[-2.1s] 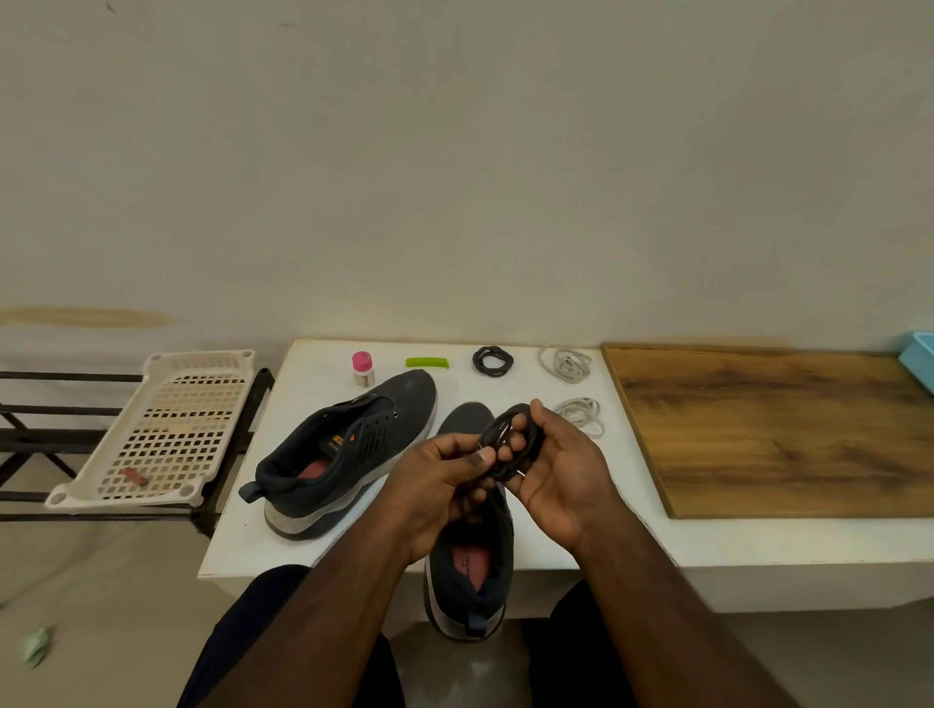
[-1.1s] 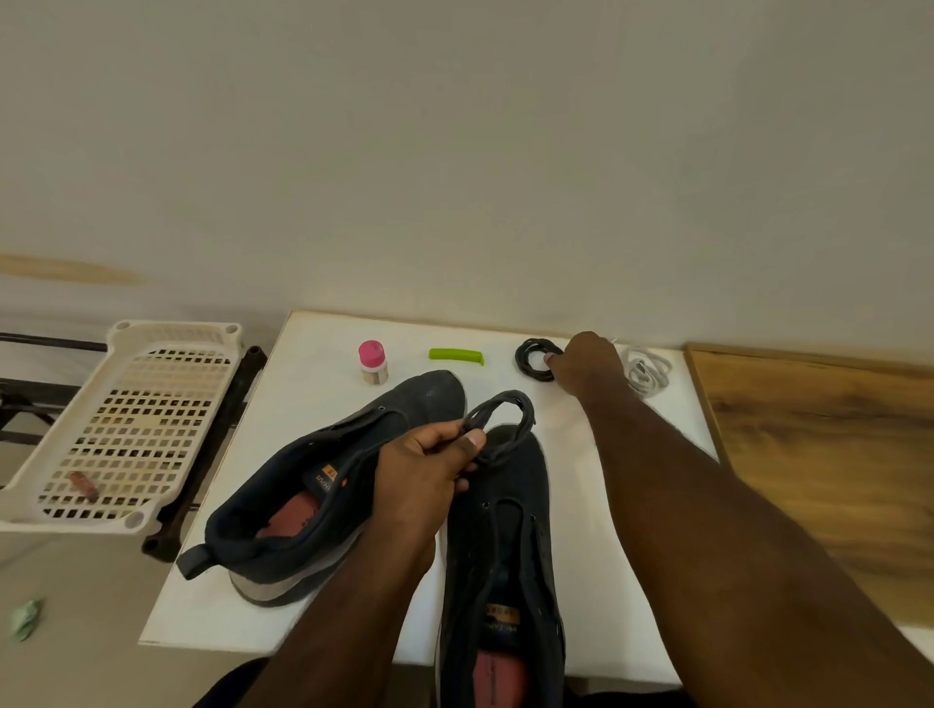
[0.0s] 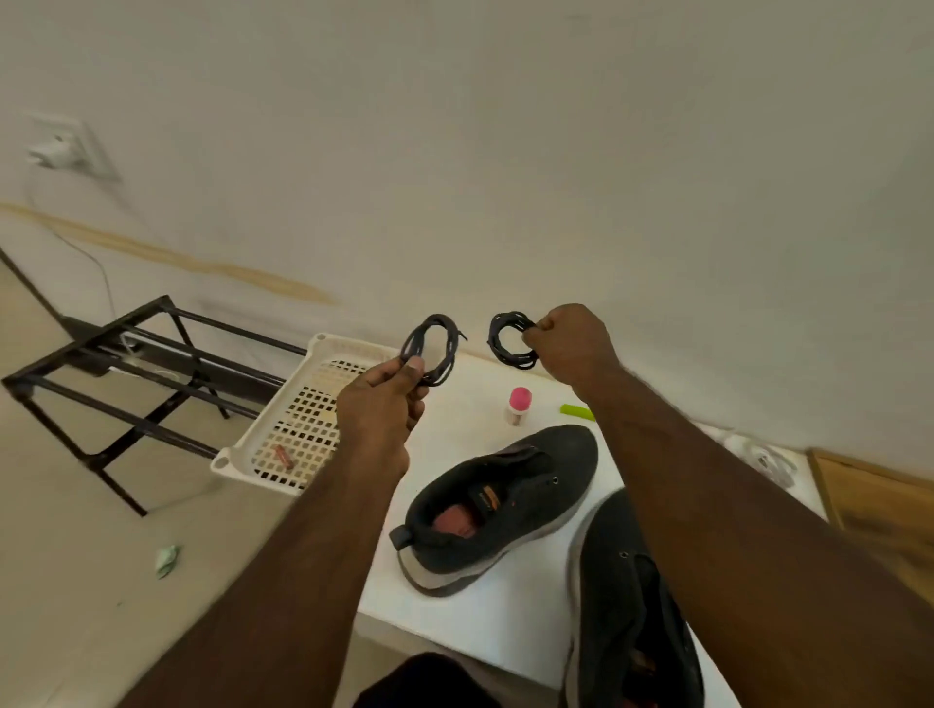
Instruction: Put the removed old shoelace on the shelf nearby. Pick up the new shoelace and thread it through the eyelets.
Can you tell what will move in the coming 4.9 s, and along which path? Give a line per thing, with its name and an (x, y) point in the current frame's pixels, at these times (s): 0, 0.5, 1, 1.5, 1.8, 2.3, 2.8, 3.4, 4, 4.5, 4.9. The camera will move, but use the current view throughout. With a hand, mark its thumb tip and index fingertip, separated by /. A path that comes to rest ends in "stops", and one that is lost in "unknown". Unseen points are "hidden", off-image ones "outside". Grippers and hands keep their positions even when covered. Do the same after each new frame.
coiled black shoelace: (432, 350) (327, 363) stops
coiled black shoelace: (512, 339) (377, 365) (366, 380) stops
flat white shoelace: (765, 537) (765, 537) (765, 537) (765, 537) (765, 537) (765, 537) (719, 555) (707, 588) (671, 621) (657, 539) (628, 581)
dark grey sneaker: (630, 613) (630, 613) (630, 613) (630, 613) (630, 613) (619, 639) (646, 618) (697, 690) stops
left hand: (414, 365)/(413, 364) (320, 372)/(318, 371) (330, 372)/(317, 386) (417, 391)/(400, 350) (569, 456)/(555, 400) (653, 588)/(626, 548) (674, 556)/(642, 532) (682, 595)/(695, 573) (652, 546)/(708, 519) (607, 501)/(623, 484) (578, 503)/(588, 490)
right hand: (526, 339)/(534, 352) (393, 355)/(397, 357) (377, 370)/(383, 360) (435, 387)/(450, 331) (571, 456)/(606, 395) (773, 583)/(766, 554) (749, 565)/(750, 583) (790, 555)/(768, 553) (690, 579)/(675, 527) (881, 541)/(840, 522) (749, 629)/(728, 613)

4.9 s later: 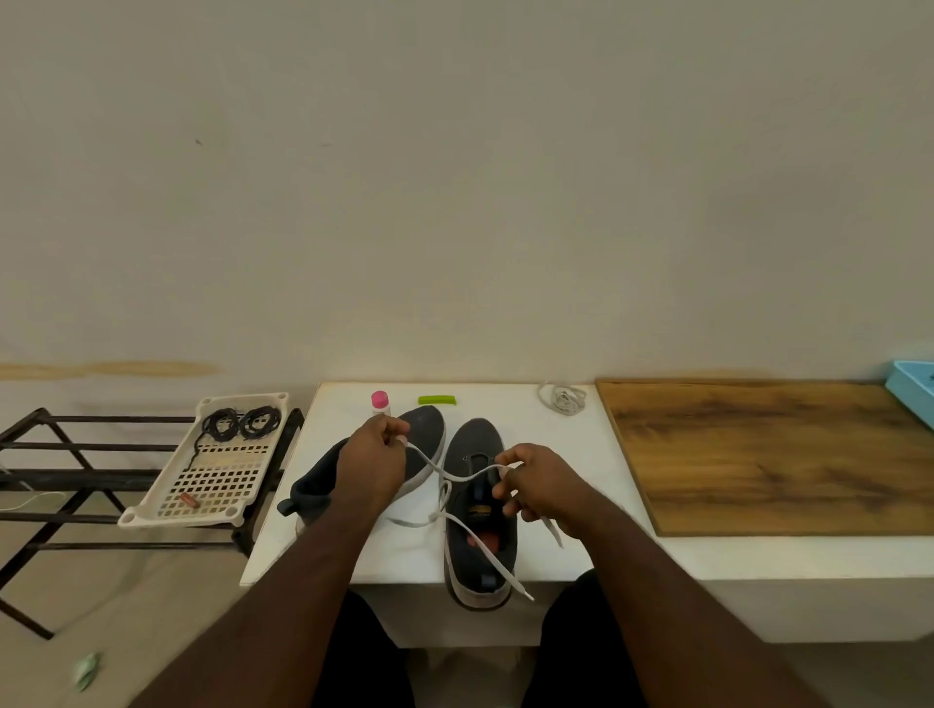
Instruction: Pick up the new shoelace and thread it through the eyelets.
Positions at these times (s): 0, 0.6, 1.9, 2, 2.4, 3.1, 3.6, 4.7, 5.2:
flat white shoelace: (450, 482) (469, 497) (445, 489) (443, 488) (447, 492) (440, 505) (437, 513) (431, 517) (453, 459)
left hand: (395, 436)/(403, 426) (468, 478)/(476, 456) (433, 456)/(444, 457) (431, 458)/(444, 455) (434, 450)/(450, 446) (441, 449)/(452, 446) (440, 445)/(453, 437) (410, 416)/(426, 412) (423, 441)/(426, 440)
right hand: (505, 473)/(497, 470) (500, 475)/(497, 473) (482, 456)/(473, 469) (479, 457)/(467, 471) (465, 473)/(456, 488) (451, 456)/(444, 463) (436, 455)/(424, 469) (433, 448)/(422, 478) (474, 446)/(477, 467)

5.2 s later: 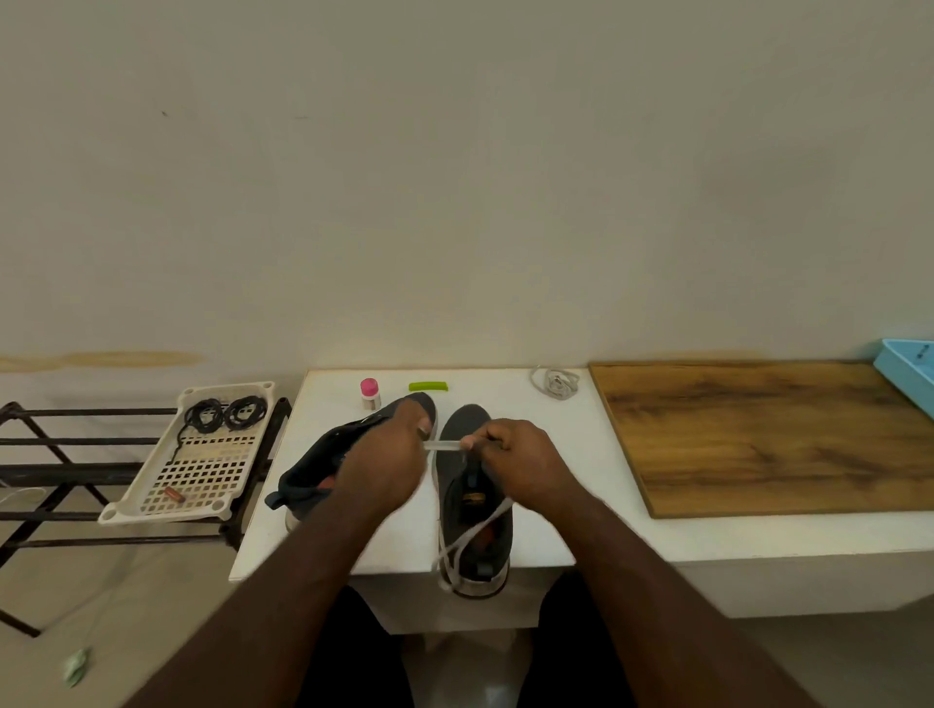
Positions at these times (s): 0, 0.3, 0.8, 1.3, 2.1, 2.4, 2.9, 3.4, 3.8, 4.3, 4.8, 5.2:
flat white shoelace: (445, 447) (459, 471) (482, 439) (546, 393) (524, 473) (540, 447) (528, 470) (525, 479) (523, 484) (522, 485) (523, 482) (550, 448)
left hand: (414, 429)/(417, 428) (418, 428)/(423, 427) (408, 420)/(415, 416) (461, 377)/(470, 384) (493, 408)/(502, 408) (478, 415)/(487, 406) (476, 452)/(480, 451) (477, 449)/(480, 447) (476, 448)/(480, 447) (481, 446)/(483, 450) (472, 442)/(469, 447) (473, 451)/(463, 435)
right hand: (467, 434)/(470, 455) (494, 431)/(498, 451) (548, 433)/(546, 448) (652, 383)/(657, 376) (497, 422)/(495, 417) (568, 385)/(563, 383) (518, 424)/(512, 429) (502, 444)/(493, 446) (496, 443)/(492, 447) (497, 453)/(488, 450) (485, 440)/(485, 441) (477, 427)/(475, 431)

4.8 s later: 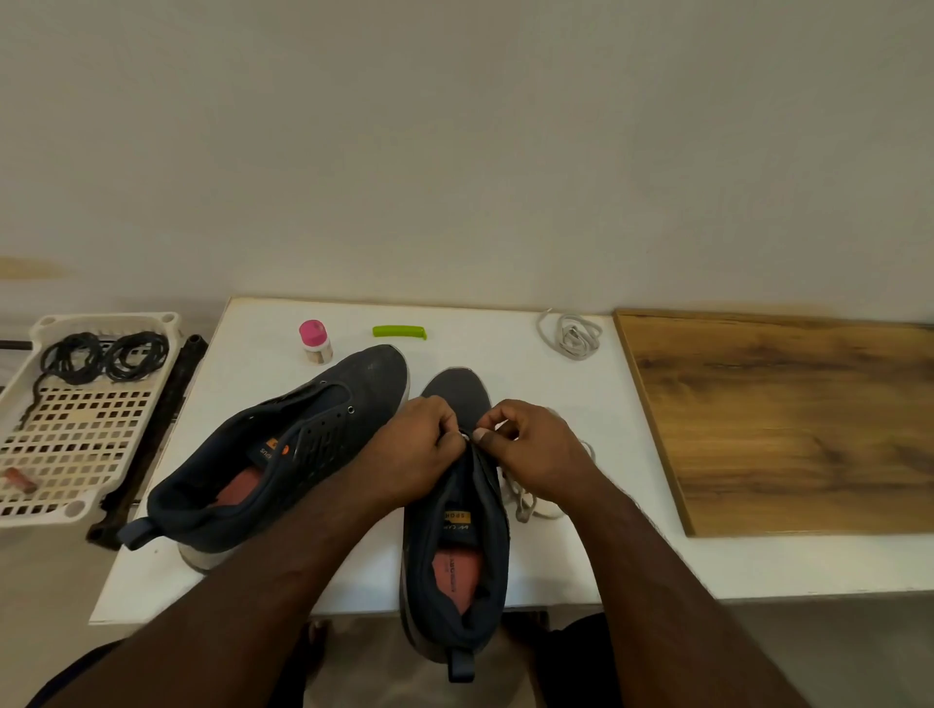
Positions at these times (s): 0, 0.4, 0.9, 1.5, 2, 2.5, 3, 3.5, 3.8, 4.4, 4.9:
flat white shoelace: (527, 496) (572, 455) (558, 434) (548, 433) (550, 433) (549, 450) (540, 440) (525, 456) (522, 459) (536, 459) (531, 459)
left hand: (456, 432)/(452, 440) (458, 449)/(444, 423) (425, 445)/(431, 451) (424, 441)/(428, 449) (418, 428)/(422, 433) (380, 371)/(392, 374) (401, 439)/(398, 459) (414, 436)/(412, 451) (411, 430)/(413, 447) (411, 424)/(414, 434) (409, 424)/(414, 432)
right hand: (476, 431)/(476, 431) (465, 416)/(462, 422) (456, 437)/(453, 445) (444, 436)/(439, 451) (451, 433)/(445, 435) (436, 475)/(432, 468) (460, 451)/(460, 453) (553, 440)/(551, 434) (532, 468)/(540, 456) (646, 380)/(628, 388) (566, 413)/(573, 407)

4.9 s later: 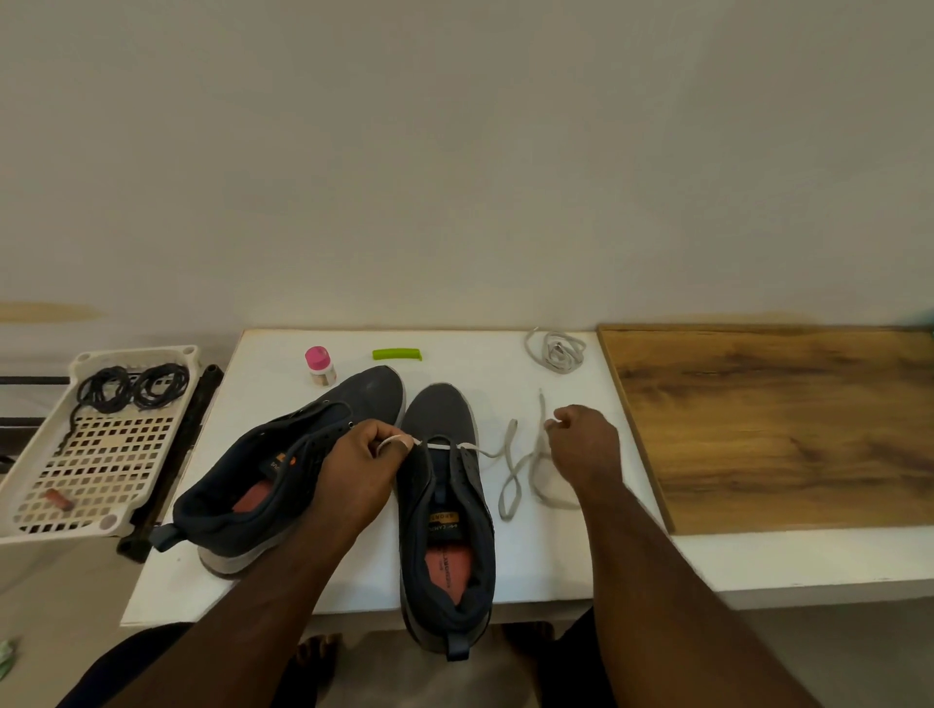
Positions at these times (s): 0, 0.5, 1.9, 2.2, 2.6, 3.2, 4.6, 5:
flat white shoelace: (517, 464) (508, 465) (507, 457) (512, 457) (503, 451) (437, 411) (402, 410) (442, 409)
left hand: (403, 434)/(407, 441) (388, 434)/(397, 434) (374, 400)/(389, 419) (382, 420)/(397, 443) (416, 445)/(423, 447) (415, 443)/(422, 443) (400, 426)/(426, 432) (420, 419)/(440, 412)
right hand: (549, 422)/(557, 416) (533, 422)/(537, 406) (431, 462)/(410, 453) (429, 458)/(409, 445) (433, 456)/(429, 457) (435, 455)/(428, 459) (442, 419)/(439, 424) (407, 445)/(395, 452)

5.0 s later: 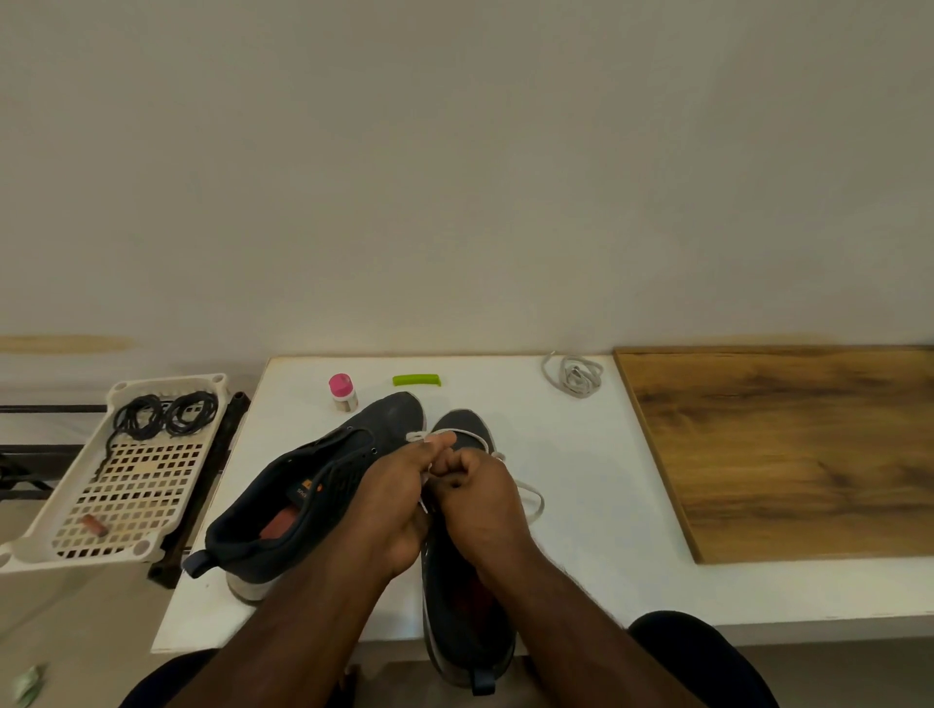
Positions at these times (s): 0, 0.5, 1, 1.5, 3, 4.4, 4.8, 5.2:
flat white shoelace: (464, 436) (452, 439) (447, 458) (478, 432) (476, 455) (495, 459) (485, 433) (490, 420)
left hand: (443, 447)/(462, 439) (418, 427)/(417, 421) (430, 410)/(473, 444) (471, 457)/(471, 485) (475, 485)/(474, 474) (471, 482)/(469, 455) (473, 482)/(468, 467) (470, 479)/(464, 471)
right hand: (430, 472)/(420, 479) (451, 456)/(435, 459) (443, 453)/(417, 430) (490, 410)/(477, 404) (477, 465)/(479, 463) (494, 420)/(488, 437) (493, 400)/(488, 417) (511, 387)/(496, 386)

